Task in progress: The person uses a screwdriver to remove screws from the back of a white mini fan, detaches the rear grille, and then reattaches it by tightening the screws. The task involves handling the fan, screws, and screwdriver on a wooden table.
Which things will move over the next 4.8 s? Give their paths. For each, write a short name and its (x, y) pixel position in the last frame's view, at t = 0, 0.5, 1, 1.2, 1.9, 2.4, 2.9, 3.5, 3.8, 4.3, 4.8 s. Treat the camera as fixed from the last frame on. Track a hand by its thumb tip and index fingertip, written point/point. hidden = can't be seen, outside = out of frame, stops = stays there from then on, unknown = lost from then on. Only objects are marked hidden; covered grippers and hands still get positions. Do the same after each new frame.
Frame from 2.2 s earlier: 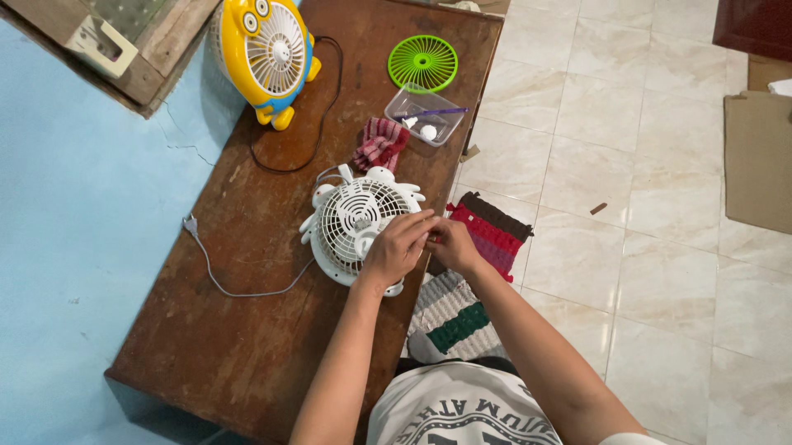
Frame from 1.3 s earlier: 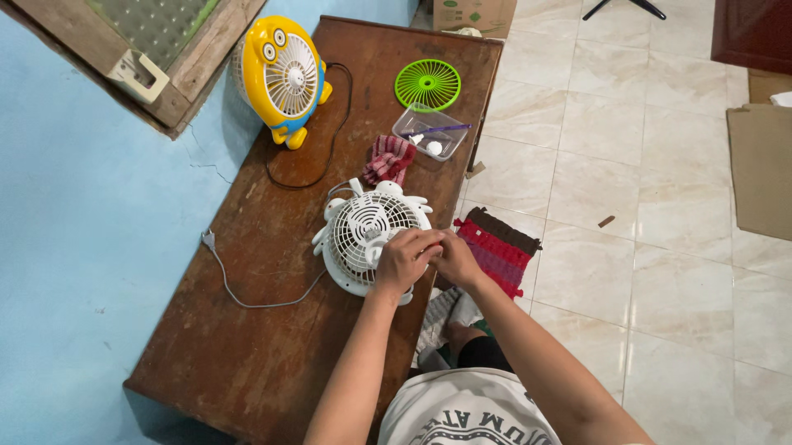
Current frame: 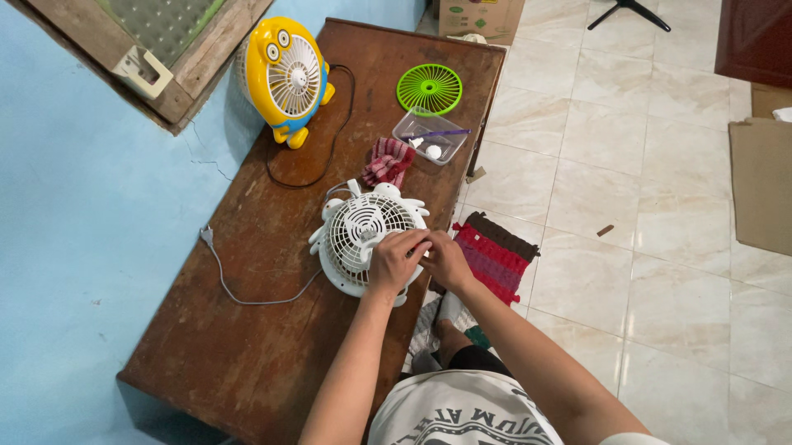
red-handled screwdriver: (426, 250) (431, 251) (429, 249) (421, 242) (419, 244) (426, 241) (424, 241) (418, 238) (417, 242) stops

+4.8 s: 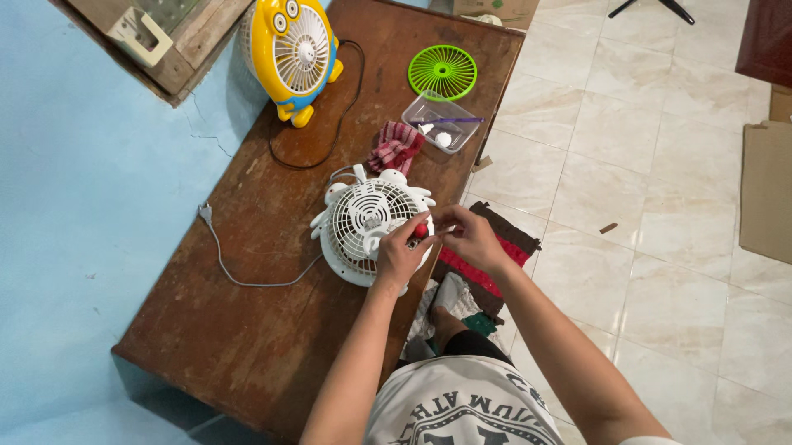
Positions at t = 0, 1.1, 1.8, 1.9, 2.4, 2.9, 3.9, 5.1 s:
red-handled screwdriver: (421, 230) (435, 239) (428, 233) (430, 232) (431, 234) (422, 233) stops
left hand: (436, 238)/(427, 212) (441, 237)/(445, 222) (441, 239)/(431, 223) (434, 238)/(435, 219) (434, 235)/(435, 224) (435, 238)/(426, 225) (438, 238)/(427, 225) (431, 240)/(429, 216)
right hand: (439, 236)/(435, 217) (429, 249)/(427, 232) stops

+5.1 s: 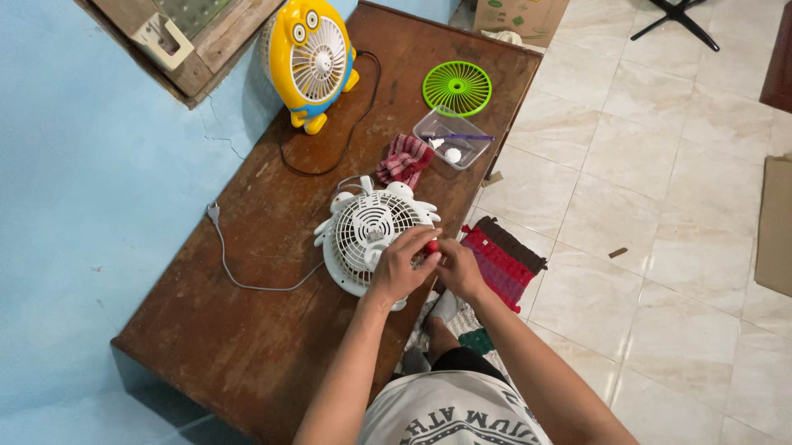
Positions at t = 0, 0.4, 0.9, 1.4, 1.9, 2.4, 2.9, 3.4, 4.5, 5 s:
red-handled screwdriver: (431, 247) (428, 248) (431, 249) (434, 248) (437, 251) (439, 250) (436, 260) (439, 256) (430, 233) (433, 178)
left hand: (436, 257)/(436, 233) (439, 255)/(431, 240) (443, 258)/(437, 238) (437, 255)/(440, 236) (439, 257)/(445, 236) (440, 258)/(445, 237) (434, 263)/(445, 243) (440, 258)/(445, 240) (442, 235)/(435, 224) (437, 182)/(435, 163)
right hand: (432, 262)/(430, 246) (427, 264)/(430, 243) (432, 261)/(432, 243) (430, 260)/(431, 241) (432, 261)/(434, 244) (435, 262)/(436, 243) (430, 271)/(429, 253) (431, 266)/(434, 250) (433, 252)/(431, 232) (432, 196)/(431, 179)

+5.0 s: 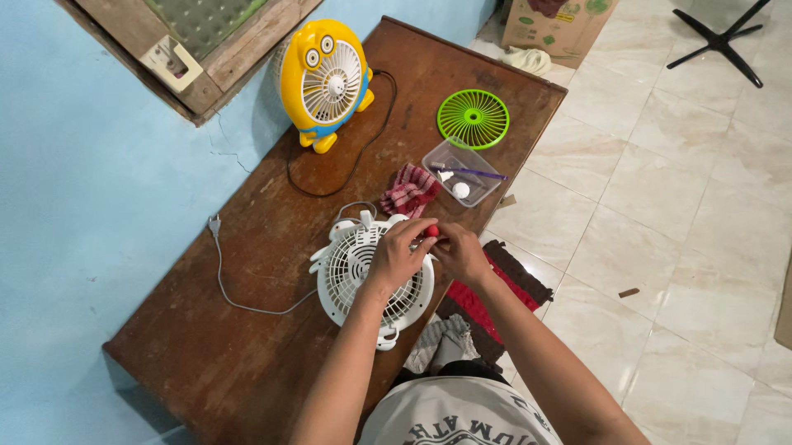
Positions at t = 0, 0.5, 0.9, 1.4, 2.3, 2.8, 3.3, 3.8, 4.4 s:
red-handled screwdriver: (431, 231) (428, 239) (425, 244) (438, 247) (424, 241) stops
left hand: (433, 241)/(433, 220) (432, 244)/(435, 225) (433, 249)/(423, 236) (435, 249)/(443, 235) (436, 244)/(421, 240) (436, 246)/(426, 234) stops
right hand: (430, 246)/(430, 227) (432, 255)/(427, 234) (435, 259)/(423, 239) (430, 259)/(432, 242) (425, 257)/(427, 236) (426, 256)/(427, 235) (426, 262)/(427, 243) (422, 260)/(422, 240) (423, 253)/(424, 233)

